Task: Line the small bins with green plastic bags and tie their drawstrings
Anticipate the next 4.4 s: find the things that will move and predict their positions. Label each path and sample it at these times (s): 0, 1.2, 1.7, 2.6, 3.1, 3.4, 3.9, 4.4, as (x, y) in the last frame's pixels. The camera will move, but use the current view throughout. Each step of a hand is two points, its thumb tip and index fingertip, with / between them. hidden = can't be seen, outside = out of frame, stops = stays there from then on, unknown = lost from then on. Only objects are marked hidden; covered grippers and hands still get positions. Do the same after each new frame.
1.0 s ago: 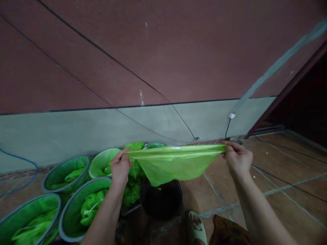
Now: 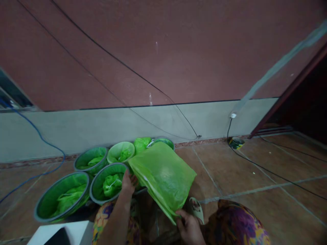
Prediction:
green plastic bin bag: (163, 178) (157, 176) (149, 189) (144, 201) (113, 222) (100, 239) (119, 242) outside
left hand: (129, 171)/(134, 173) (141, 177)/(137, 171) (118, 194)/(113, 189) (116, 207)/(111, 199) unknown
right hand: (177, 217)/(172, 218) (190, 175)/(192, 170) (182, 162)/(174, 173) (179, 169)/(171, 179) (143, 214)/(137, 220) (137, 222)/(138, 217) (160, 198)/(158, 198) (166, 204)/(164, 198)

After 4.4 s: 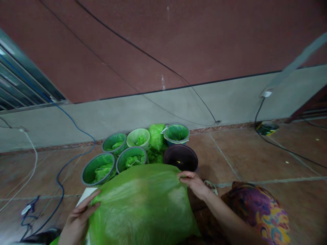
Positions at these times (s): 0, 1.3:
green plastic bin bag: (143, 206) (140, 188)
left hand: (100, 201)/(100, 191) (90, 186)/(84, 195)
right hand: (180, 181)/(178, 176) (196, 152)/(194, 153)

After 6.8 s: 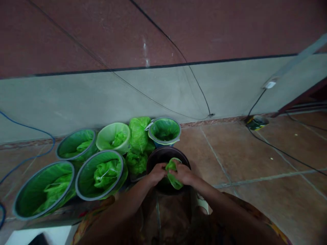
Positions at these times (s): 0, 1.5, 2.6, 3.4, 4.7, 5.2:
green plastic bin bag: (174, 174) (172, 175) (168, 172) (169, 179) (169, 182) (171, 176)
left hand: (168, 176)/(172, 172) (144, 170)/(146, 169) (147, 158)/(147, 157) (162, 158)/(164, 157) (168, 158)/(169, 159) (162, 156)/(163, 155)
right hand: (171, 171)/(171, 161) (192, 169)/(194, 170) unknown

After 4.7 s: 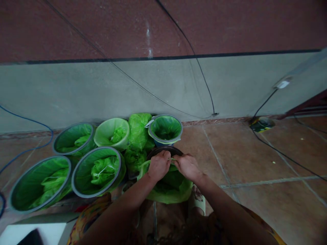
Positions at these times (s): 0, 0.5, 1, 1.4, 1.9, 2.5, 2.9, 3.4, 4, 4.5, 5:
green plastic bin bag: (168, 184) (171, 178) (175, 172) (177, 161) (176, 162) (169, 162) (173, 163) (176, 173) (178, 173) (160, 168) (162, 172)
left hand: (168, 159)/(169, 160) (162, 156)/(163, 156) (149, 157)/(151, 157) (138, 157)/(140, 158) (138, 154)/(142, 154) (157, 155)/(163, 155) (150, 152)/(153, 149) (156, 147)/(156, 151) (156, 155)/(158, 157) (143, 153)/(145, 153) (159, 152)/(163, 153)
right hand: (174, 162)/(175, 162) (186, 151)/(182, 150) (203, 147)/(199, 145) (216, 162)/(215, 163) (219, 159)/(217, 161) (168, 155)/(163, 152) (176, 150)/(172, 150) unknown

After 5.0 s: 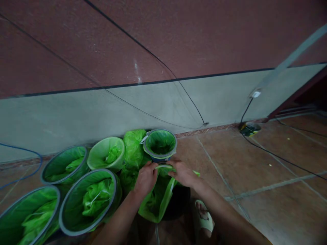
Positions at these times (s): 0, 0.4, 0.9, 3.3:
green plastic bin bag: (159, 192) (163, 186) (165, 189) (168, 179)
left hand: (154, 170)/(159, 171) (148, 174)/(155, 173) (153, 174)/(159, 172) (146, 171)/(146, 173)
right hand: (169, 172)/(164, 166) (178, 167)/(175, 169) (169, 177)/(164, 169) (181, 165)/(179, 168)

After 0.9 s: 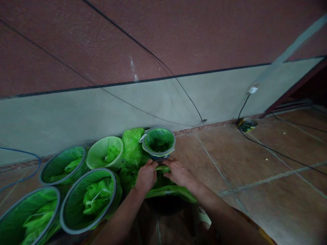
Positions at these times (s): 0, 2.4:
green plastic bin bag: (165, 186) (168, 176)
left hand: (152, 171)/(159, 169) (146, 169)/(146, 171)
right hand: (168, 174)/(163, 166) (180, 163)/(179, 165)

